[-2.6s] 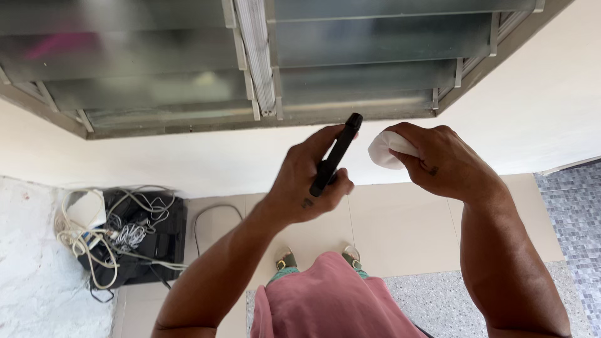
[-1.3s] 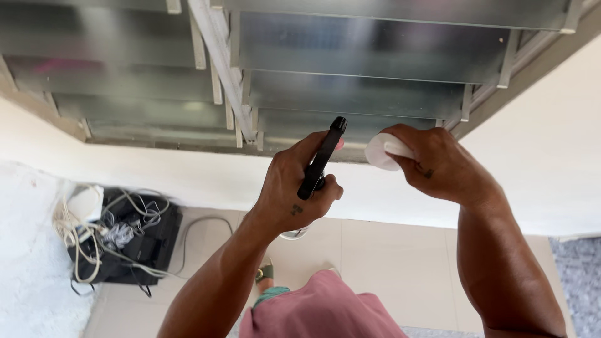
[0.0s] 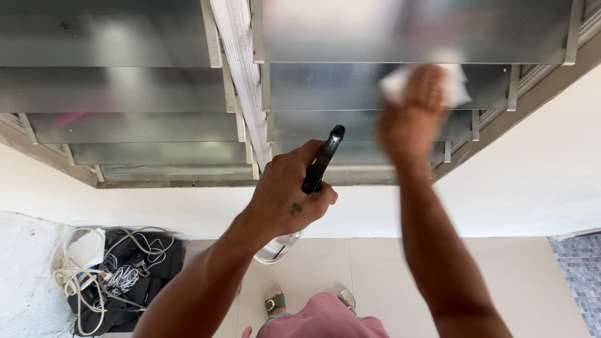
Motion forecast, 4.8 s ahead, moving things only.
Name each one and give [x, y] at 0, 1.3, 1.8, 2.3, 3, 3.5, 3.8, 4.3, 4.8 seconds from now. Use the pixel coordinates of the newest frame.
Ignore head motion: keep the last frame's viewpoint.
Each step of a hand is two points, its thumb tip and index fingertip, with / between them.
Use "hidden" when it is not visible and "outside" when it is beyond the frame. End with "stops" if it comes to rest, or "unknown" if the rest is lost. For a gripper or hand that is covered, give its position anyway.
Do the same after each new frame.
clear spray bottle with black trigger: [299, 202] [270, 184] [255, 185] [260, 180] [254, 173] [235, 164] stops
white paper towel: [424, 86] [388, 71] [465, 78] [401, 82] [351, 19] [507, 41] [293, 40] [372, 31] [472, 39]
left hand: [326, 192]/[326, 156] [297, 175]/[298, 145] [288, 176]/[293, 143] [295, 166]/[300, 135] [288, 153]/[292, 116] [272, 148]/[278, 116] [272, 142]/[281, 108] [268, 147]/[276, 118] [265, 147]/[278, 111]
right hand: [388, 92]/[418, 65] [353, 98]/[359, 84] [412, 81]/[435, 54] [390, 101]/[394, 78] [311, 44]/[321, 6] [466, 55]/[487, 23] [290, 93]/[279, 44] [335, 73]/[342, 76] [439, 56]/[456, 27]

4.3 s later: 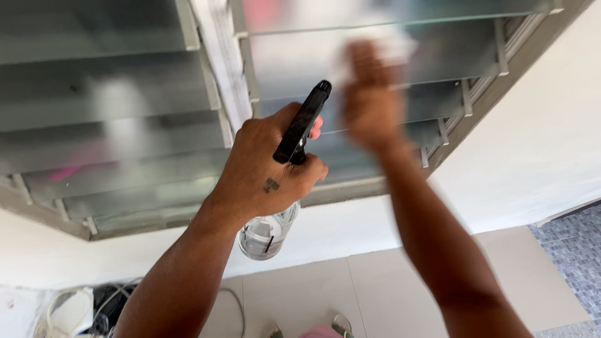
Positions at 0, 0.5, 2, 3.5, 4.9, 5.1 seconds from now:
clear spray bottle with black trigger: [280, 187] [282, 189] [290, 181] [284, 168] [287, 165] [291, 156]
white paper towel: [377, 52] [465, 50] [348, 78] [515, 46] outside outside
left hand: [311, 166]/[315, 138] [312, 166]/[320, 132] [318, 155]/[322, 125] [325, 140]/[319, 121] [321, 135]/[326, 98] [332, 126]/[331, 91]
right hand: [347, 91]/[351, 93] [438, 67]/[449, 41] [348, 125]/[340, 88] [541, 65]/[536, 67] [452, 17]/outside [513, 11]/outside

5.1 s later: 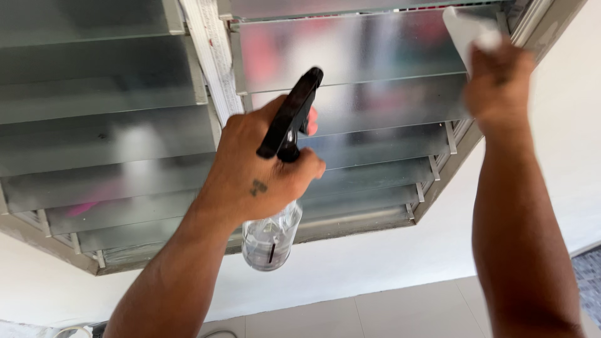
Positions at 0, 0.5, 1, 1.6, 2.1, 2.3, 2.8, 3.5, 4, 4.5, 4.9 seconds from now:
clear spray bottle with black trigger: [278, 188] [284, 153] [280, 153] [287, 159] [292, 158] [288, 158] [293, 160] [288, 163] [280, 153] [252, 137] [265, 131]
white paper towel: [471, 36] outside outside outside outside outside outside outside outside outside outside
left hand: [314, 160]/[311, 129] [321, 109]/[314, 93] [320, 115]/[319, 87] [326, 121]/[327, 90] [330, 115]/[332, 88] [328, 118]/[332, 88] [332, 120]/[336, 90] [325, 126]/[329, 95] [322, 115]/[319, 83] [292, 89]/[287, 62] [308, 84]/[301, 52]
right hand: [480, 50]/[492, 35] [434, 23]/outside [504, 5]/outside [456, 3]/outside [340, 34]/[340, 32] [495, 10]/outside [372, 16]/outside [385, 19]/[377, 12] [325, 43]/[302, 2] outside outside

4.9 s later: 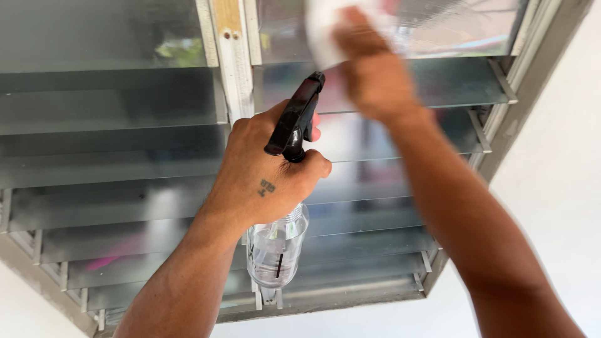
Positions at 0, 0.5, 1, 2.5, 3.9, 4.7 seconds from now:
clear spray bottle with black trigger: [284, 197] [318, 210] [334, 218] [289, 228] [295, 227] [305, 237]
white paper towel: [340, 26] [347, 53] [443, 134] [392, 77] [440, 83] [338, 94]
left hand: [318, 161]/[312, 137] [352, 175]/[348, 151] [374, 190]/[365, 171] [319, 190]/[315, 174] [324, 197]/[321, 176] [332, 203]/[331, 181]
right hand: [357, 64]/[342, 31] [349, 99]/[350, 67] [454, 142]/[451, 119] [459, 84]/[411, 51] [505, 90]/[462, 63] [401, 89]/[347, 76]

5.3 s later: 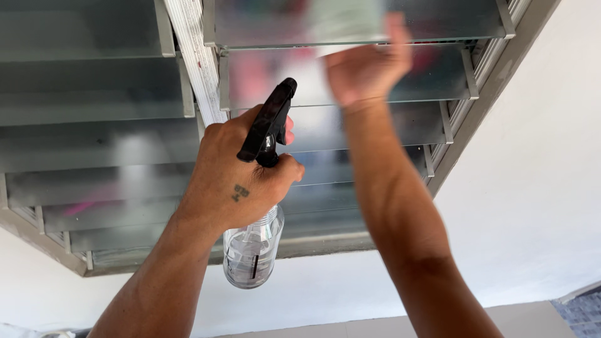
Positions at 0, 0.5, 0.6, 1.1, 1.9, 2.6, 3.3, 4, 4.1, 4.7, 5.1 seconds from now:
clear spray bottle with black trigger: [258, 200] [272, 198] [276, 196] [273, 209] [212, 214] [213, 216] [215, 214] [214, 220] [212, 220] [220, 216] [216, 215]
white paper towel: [348, 23] [343, 114] [370, 144] [406, 84] [392, 83] [366, 77] [336, 92] [372, 165] [372, 168] [240, 129] [365, 109]
left hand: [291, 161]/[290, 135] [305, 164]/[298, 141] [308, 160]/[302, 140] [304, 179]/[303, 159] [243, 183]/[240, 164] [241, 185]/[243, 164] [245, 186]/[243, 167] [238, 195]/[241, 172] [239, 195]/[240, 171] [256, 192]/[255, 176] [253, 194]/[250, 172]
right hand: [394, 23]/[358, 3] [356, 112]/[340, 96] [378, 135]/[364, 122] [447, 89]/[426, 61] [447, 99]/[419, 56] [418, 85]/[374, 51] [356, 89]/[335, 76] [393, 172]/[388, 160] [393, 172]/[383, 158] [306, 155]/[281, 158] [416, 128]/[385, 91]

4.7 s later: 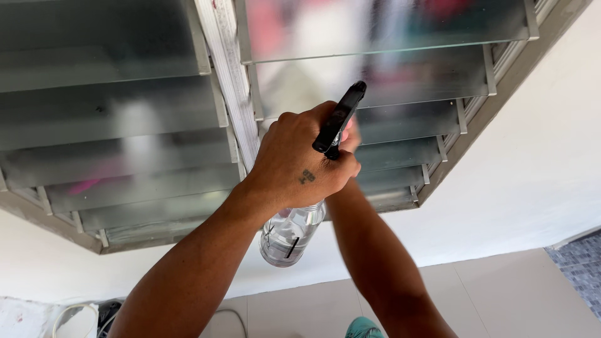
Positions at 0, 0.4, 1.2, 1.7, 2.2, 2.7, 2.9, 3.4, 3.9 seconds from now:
clear spray bottle with black trigger: [307, 188] [300, 186] [303, 194] [302, 197] [309, 197] [315, 211] [315, 209] [323, 207] [336, 204]
white paper towel: [299, 92] [441, 74] [451, 82] [302, 85] [447, 69] [469, 123] [472, 110] [330, 160] [424, 121]
left hand: [349, 163]/[346, 145] [343, 165]/[337, 140] [330, 167]/[325, 145] [332, 165]/[326, 137] [338, 172]/[334, 151] [344, 190]/[339, 171] [344, 190]/[338, 169] [352, 188]/[350, 172] [367, 186]/[364, 167]
right hand: [368, 124]/[344, 127] [506, 97]/[466, 54] [518, 98]/[489, 60] [356, 88]/[314, 106] [503, 75]/[459, 45] [489, 121]/[492, 121] [457, 125]/[471, 105] [346, 183]/[339, 165] [438, 125]/[430, 112]

